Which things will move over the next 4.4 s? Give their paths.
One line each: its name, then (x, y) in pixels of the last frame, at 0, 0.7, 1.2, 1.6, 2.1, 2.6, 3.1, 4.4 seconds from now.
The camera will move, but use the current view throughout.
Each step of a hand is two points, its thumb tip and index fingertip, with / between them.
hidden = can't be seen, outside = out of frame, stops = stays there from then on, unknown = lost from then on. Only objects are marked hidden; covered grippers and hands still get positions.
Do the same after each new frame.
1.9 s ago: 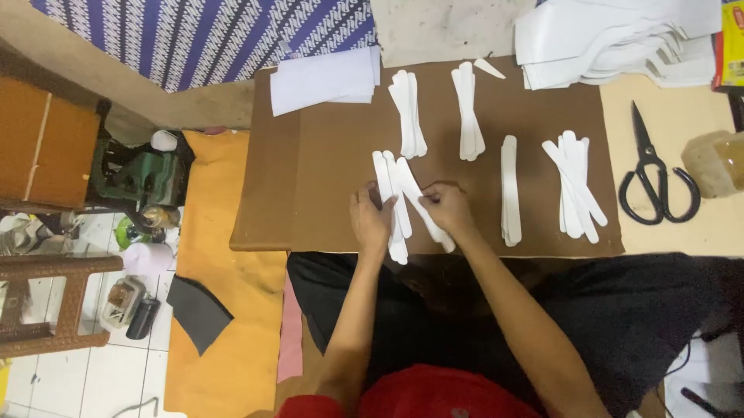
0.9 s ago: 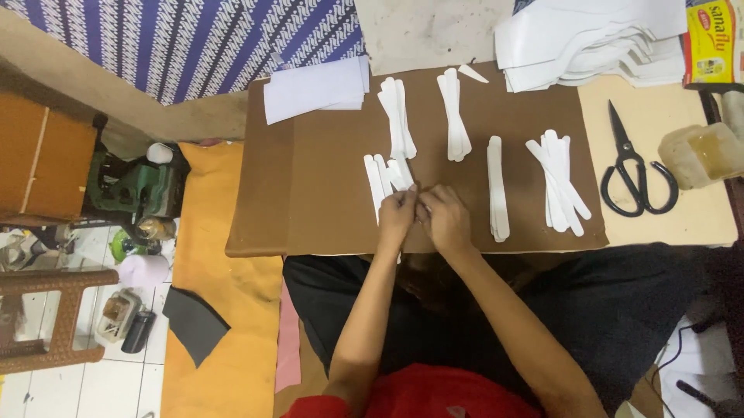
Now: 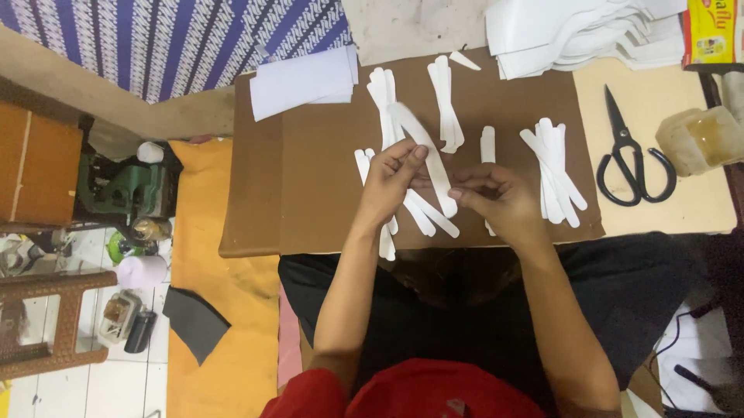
white rounded strip: (430, 157) (444, 105) hidden hidden hidden hidden hidden hidden
left hand: (425, 147)/(435, 144) (442, 91)/(434, 90) (437, 97)/(437, 99) (435, 93)/(440, 105) (430, 96)/(428, 96) (438, 104)/(434, 99) (437, 102)/(437, 97) (403, 194)/(398, 189)
right hand: (448, 193)/(455, 180) (454, 126)/(456, 121) (439, 107)/(440, 102) (437, 101)/(448, 87) (445, 104)/(448, 83) (441, 108)/(451, 83) (443, 107)/(451, 88) (412, 202)/(423, 192)

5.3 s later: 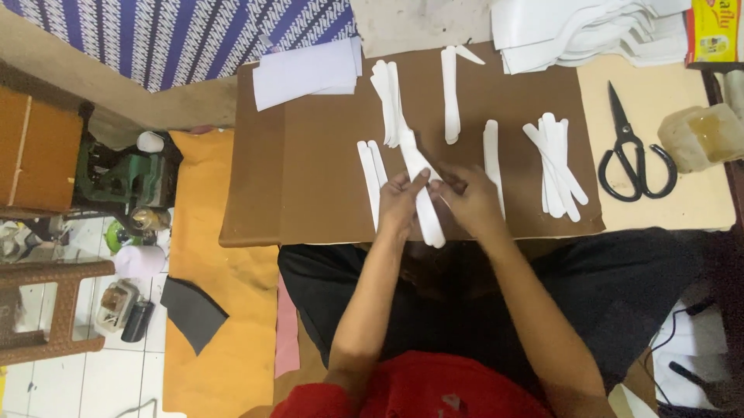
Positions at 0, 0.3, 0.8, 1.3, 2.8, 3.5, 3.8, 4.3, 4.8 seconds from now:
small bunch of white strips: (421, 186) (412, 161) (414, 157) (415, 184) (424, 161) (428, 159) (429, 161) (436, 155) (429, 152)
white rounded strip: hidden (434, 173) (435, 172) (450, 96) hidden hidden hidden hidden hidden
left hand: (430, 170)/(427, 171) (423, 145)/(418, 145) (427, 145)/(424, 142) (409, 166)/(414, 158) (429, 157)/(426, 151) (433, 156)/(433, 154) (425, 153)/(437, 157) (429, 150)/(437, 149) (425, 135)/(434, 148)
right hand: (430, 185)/(439, 167) (443, 190)/(445, 167) (441, 178)/(443, 169) (453, 95)/(459, 93) (432, 164)/(441, 153) (434, 162)/(441, 147) (438, 155)/(447, 147) (448, 152)/(451, 145) (435, 151)/(433, 142)

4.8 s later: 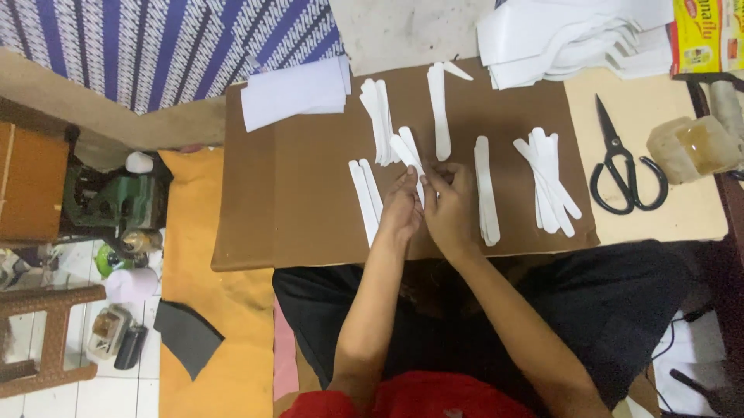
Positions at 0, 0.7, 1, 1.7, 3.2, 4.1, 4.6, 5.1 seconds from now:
small bunch of white strips: (418, 176) (438, 109) hidden hidden hidden hidden hidden hidden
large bunch of white strips: (371, 209) (371, 209) (371, 209) (371, 209) (366, 228) (393, 217) (399, 210) (402, 218)
left hand: (413, 160)/(424, 173) (436, 95)/(426, 96) (429, 96)/(429, 104) (404, 93)/(397, 100) (362, 209)/(353, 212) (400, 198)/(402, 188) (408, 202)/(409, 200) (403, 200)/(414, 196)
right hand: (424, 176)/(422, 168) (442, 117)/(448, 105) (442, 117)/(448, 107) (437, 119)/(442, 99) (414, 215)/(414, 207) (413, 220)/(419, 212) (417, 215)/(416, 207) (424, 202)/(430, 196)

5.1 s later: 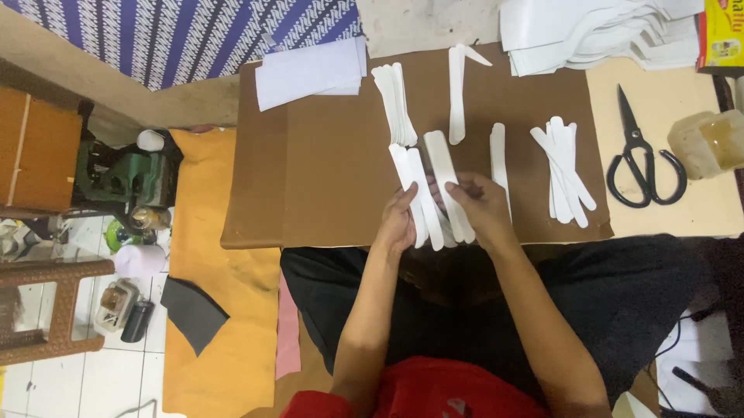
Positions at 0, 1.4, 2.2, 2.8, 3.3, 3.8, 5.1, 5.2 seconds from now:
large bunch of white strips: (418, 197) (432, 188) (434, 176) stops
white rounded strip: hidden hidden hidden (459, 162) (446, 169) (459, 159) (451, 164) (452, 163)
left hand: (420, 181)/(430, 178) (428, 177)/(436, 180) (433, 169)/(436, 163) (428, 157)/(431, 150) (440, 158)/(436, 154) stops
right hand: (441, 182)/(447, 178) (435, 188)/(439, 175) (437, 173)/(444, 168) (463, 162)/(465, 156) (444, 170)/(450, 157) (459, 159)/(462, 149) (451, 161)/(453, 152) (452, 162)/(455, 153)

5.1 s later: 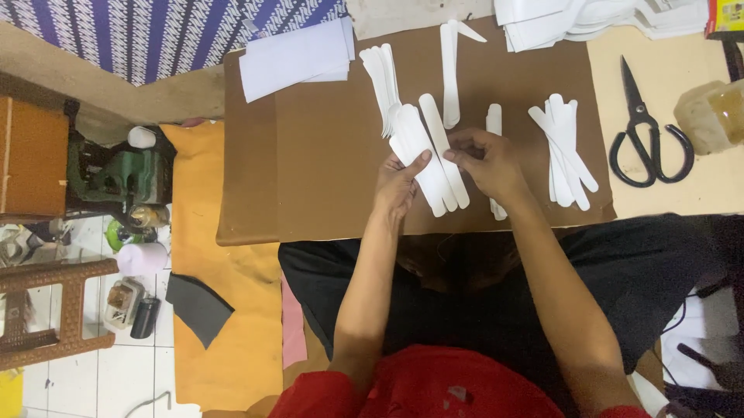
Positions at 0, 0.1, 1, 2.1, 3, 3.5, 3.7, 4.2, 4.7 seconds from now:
large bunch of white strips: (422, 160) (422, 160) (423, 160) (400, 178) (399, 178) (404, 179) (406, 162) (431, 158) (431, 163)
white rounded strip: (444, 151) (445, 150) (433, 149) (435, 151) (446, 68) hidden hidden hidden hidden
left hand: (432, 149)/(425, 144) (431, 149)/(424, 144) (428, 149)/(423, 147) (402, 158)/(404, 165) (404, 159)/(405, 165) (408, 171)/(409, 164) (413, 171)/(420, 152) (447, 171)/(444, 160) (444, 170)/(442, 158)
right hand: (443, 148)/(446, 139) (445, 149)/(448, 139) (432, 156)/(436, 147) (434, 138)/(434, 134) (434, 70)/(457, 64) (423, 83)/(456, 58) (419, 119)/(424, 115) (436, 161)/(441, 149) (449, 157)/(443, 142)

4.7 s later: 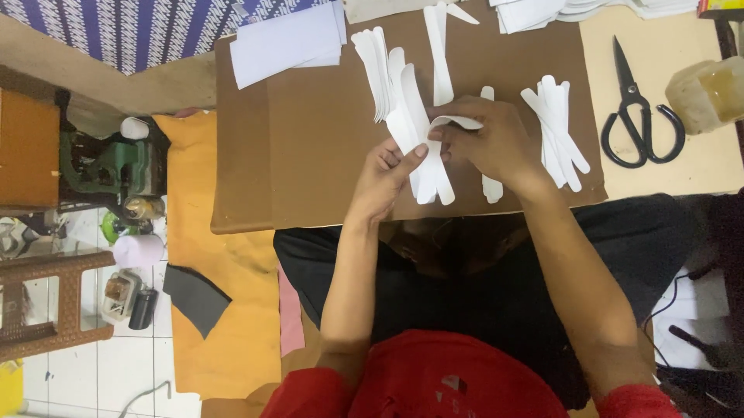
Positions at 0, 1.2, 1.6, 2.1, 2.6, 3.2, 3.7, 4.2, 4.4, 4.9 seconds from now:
large bunch of white strips: (417, 139) (420, 141) (406, 153) (393, 157) (388, 153) (377, 169) (386, 169) (406, 164) (415, 160) (441, 173)
white rounded strip: (436, 137) (451, 125) (476, 106) (462, 28) (469, 41) (455, 55) (495, 137) (492, 139) (491, 142) hidden
left hand: (430, 146)/(429, 134) (432, 144)/(431, 131) (411, 150)/(409, 141) (397, 154)/(398, 145) (391, 153)/(393, 140) (379, 164)/(378, 160) (392, 163)/(387, 160) (414, 168)/(411, 160) (430, 170)/(425, 160) (455, 183)/(448, 166)
right hand: (435, 132)/(428, 117) (451, 123)/(451, 108) (478, 93)/(485, 92) (469, 20)/(468, 17) (473, 33)/(476, 33) (460, 49)/(464, 51) (500, 130)/(505, 124) (492, 134)/(499, 130) (489, 129)/(493, 124) (461, 166)/(463, 160)

